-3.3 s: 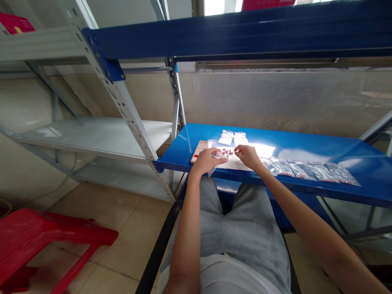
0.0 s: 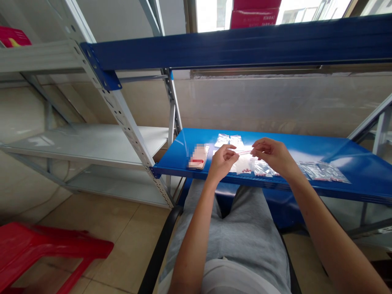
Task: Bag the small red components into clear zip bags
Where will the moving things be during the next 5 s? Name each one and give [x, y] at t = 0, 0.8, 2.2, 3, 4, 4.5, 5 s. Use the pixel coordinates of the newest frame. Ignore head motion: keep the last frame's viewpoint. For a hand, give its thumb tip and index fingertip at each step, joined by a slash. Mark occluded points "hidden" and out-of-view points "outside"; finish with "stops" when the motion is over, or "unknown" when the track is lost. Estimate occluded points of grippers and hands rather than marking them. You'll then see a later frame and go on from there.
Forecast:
clear zip bag: [243, 162] [244, 163] [268, 151] [261, 147] [259, 151] stops
clear zip bag: hidden hidden hidden hidden [238, 144] [248, 152] [241, 160]
left hand: [240, 155]/[238, 150] [244, 158]/[241, 150] [251, 153]/[250, 149] [244, 146]/[243, 143] [235, 141]/[236, 141] [242, 159]/[247, 156] [248, 161]/[241, 144]
right hand: [249, 151]/[253, 149] [246, 158]/[247, 162] [261, 156]/[259, 154] [261, 149]/[261, 147] [241, 138]/[243, 135] [253, 147]/[257, 142] [238, 155]/[244, 159]

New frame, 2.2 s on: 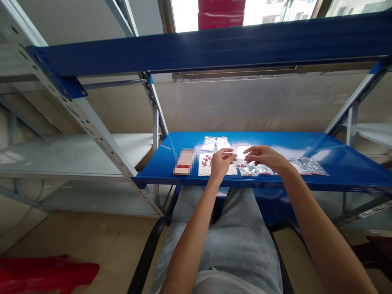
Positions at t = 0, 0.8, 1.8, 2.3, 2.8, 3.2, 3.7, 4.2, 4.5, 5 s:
clear zip bag: hidden hidden [223, 146] [232, 155] [225, 163] [223, 166] [193, 159] [194, 160] [195, 162] [204, 167]
small red component: hidden hidden hidden hidden hidden hidden hidden [214, 160] [221, 155] [210, 159]
left hand: [235, 155]/[234, 152] [230, 148]/[229, 145] [220, 144]/[222, 143] [226, 163]/[232, 158] [232, 165]/[224, 147] [232, 165]/[224, 152] [203, 159]/[196, 151] [205, 166]/[200, 154] [207, 168]/[203, 156] [218, 169]/[215, 158]
right hand: [244, 158]/[243, 155] [247, 149]/[247, 147] [226, 141]/[229, 137] [236, 149]/[240, 144] [221, 159]/[228, 163] [222, 161]/[225, 169] [221, 160]/[220, 161] [216, 160]/[215, 161] [221, 155]/[221, 157] [211, 158]/[212, 163]

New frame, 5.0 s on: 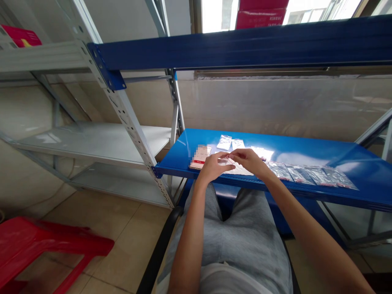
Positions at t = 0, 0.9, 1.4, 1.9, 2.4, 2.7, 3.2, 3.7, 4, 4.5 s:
clear zip bag: [221, 163] [215, 164] [219, 165] [214, 164] [214, 165] [215, 165] [209, 165] [208, 168] [209, 168] [213, 167]
small red component: hidden hidden hidden hidden hidden hidden hidden hidden [224, 158] [217, 154]
left hand: [236, 167]/[233, 155] [227, 166]/[221, 155] [233, 166]/[230, 157] [226, 163]/[220, 155] [228, 166]/[222, 156] [229, 167]/[226, 156] [221, 163]/[215, 153] [220, 160]/[215, 155] [221, 160]/[216, 156] [227, 162]/[223, 153]
right hand: [230, 155]/[230, 160] [229, 160]/[228, 161] [226, 156]/[226, 160] [228, 159]/[227, 159] [226, 155]/[227, 157] [223, 158]/[224, 162] [224, 160]/[223, 160] [223, 161]/[221, 162] [226, 159]/[225, 161] [220, 155]/[219, 158]

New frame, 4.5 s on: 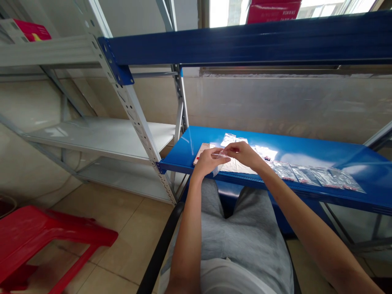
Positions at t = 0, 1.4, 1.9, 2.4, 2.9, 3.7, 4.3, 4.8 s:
left hand: [231, 160]/[228, 151] [226, 160]/[220, 152] [228, 160]/[220, 155] [227, 162]/[220, 155] [229, 162]/[225, 155] [226, 162]/[220, 155] stops
right hand: [224, 152]/[223, 155] [227, 159]/[226, 160] [228, 159]/[226, 159] [229, 157]/[228, 158] [221, 153]/[220, 156] [236, 162]/[237, 162] [229, 157]/[228, 157] [227, 156]/[225, 157]

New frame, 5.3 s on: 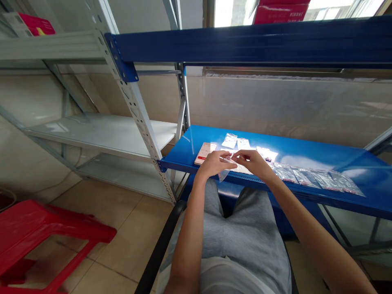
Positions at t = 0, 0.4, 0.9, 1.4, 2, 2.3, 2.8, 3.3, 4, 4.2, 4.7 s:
clear zip bag: [225, 168] [231, 169] [240, 169] [245, 166] [248, 164] stops
left hand: [238, 166]/[234, 156] [245, 169]/[240, 157] [251, 167]/[247, 151] [244, 154]/[243, 149] [245, 154]/[246, 146] [250, 154]/[249, 147] [254, 160]/[253, 150] [251, 160]/[252, 153] [253, 159]/[251, 153] stops
right hand: [233, 158]/[232, 161] [240, 160]/[237, 166] [249, 161]/[248, 169] [254, 158]/[253, 155] [258, 153]/[260, 153] [260, 154]/[261, 149] [256, 155]/[260, 153] [255, 157]/[257, 153] [255, 157]/[258, 155] stops

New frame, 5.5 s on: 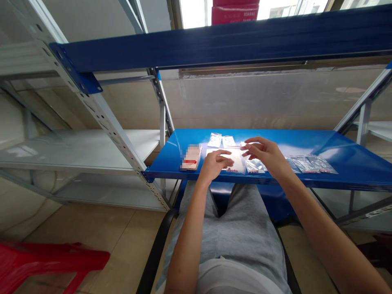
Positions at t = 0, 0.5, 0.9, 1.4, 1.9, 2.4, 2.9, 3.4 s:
clear zip bag: [235, 158] [233, 153] [233, 150] [233, 151] [235, 155] [234, 153] [233, 151] [252, 148]
left hand: [234, 160]/[231, 154] [231, 155]/[229, 152] [230, 160]/[229, 155] [234, 158]/[232, 161] [233, 160]/[232, 161] [231, 160]/[232, 158] [229, 156]/[229, 158] [246, 154]/[243, 150]
right hand: [244, 145]/[244, 144] [235, 158]/[237, 159] [235, 154]/[236, 157] [233, 160]/[235, 158] [234, 160]/[237, 160] [236, 160]/[236, 156] [239, 159]/[240, 154] [255, 154]/[257, 150]

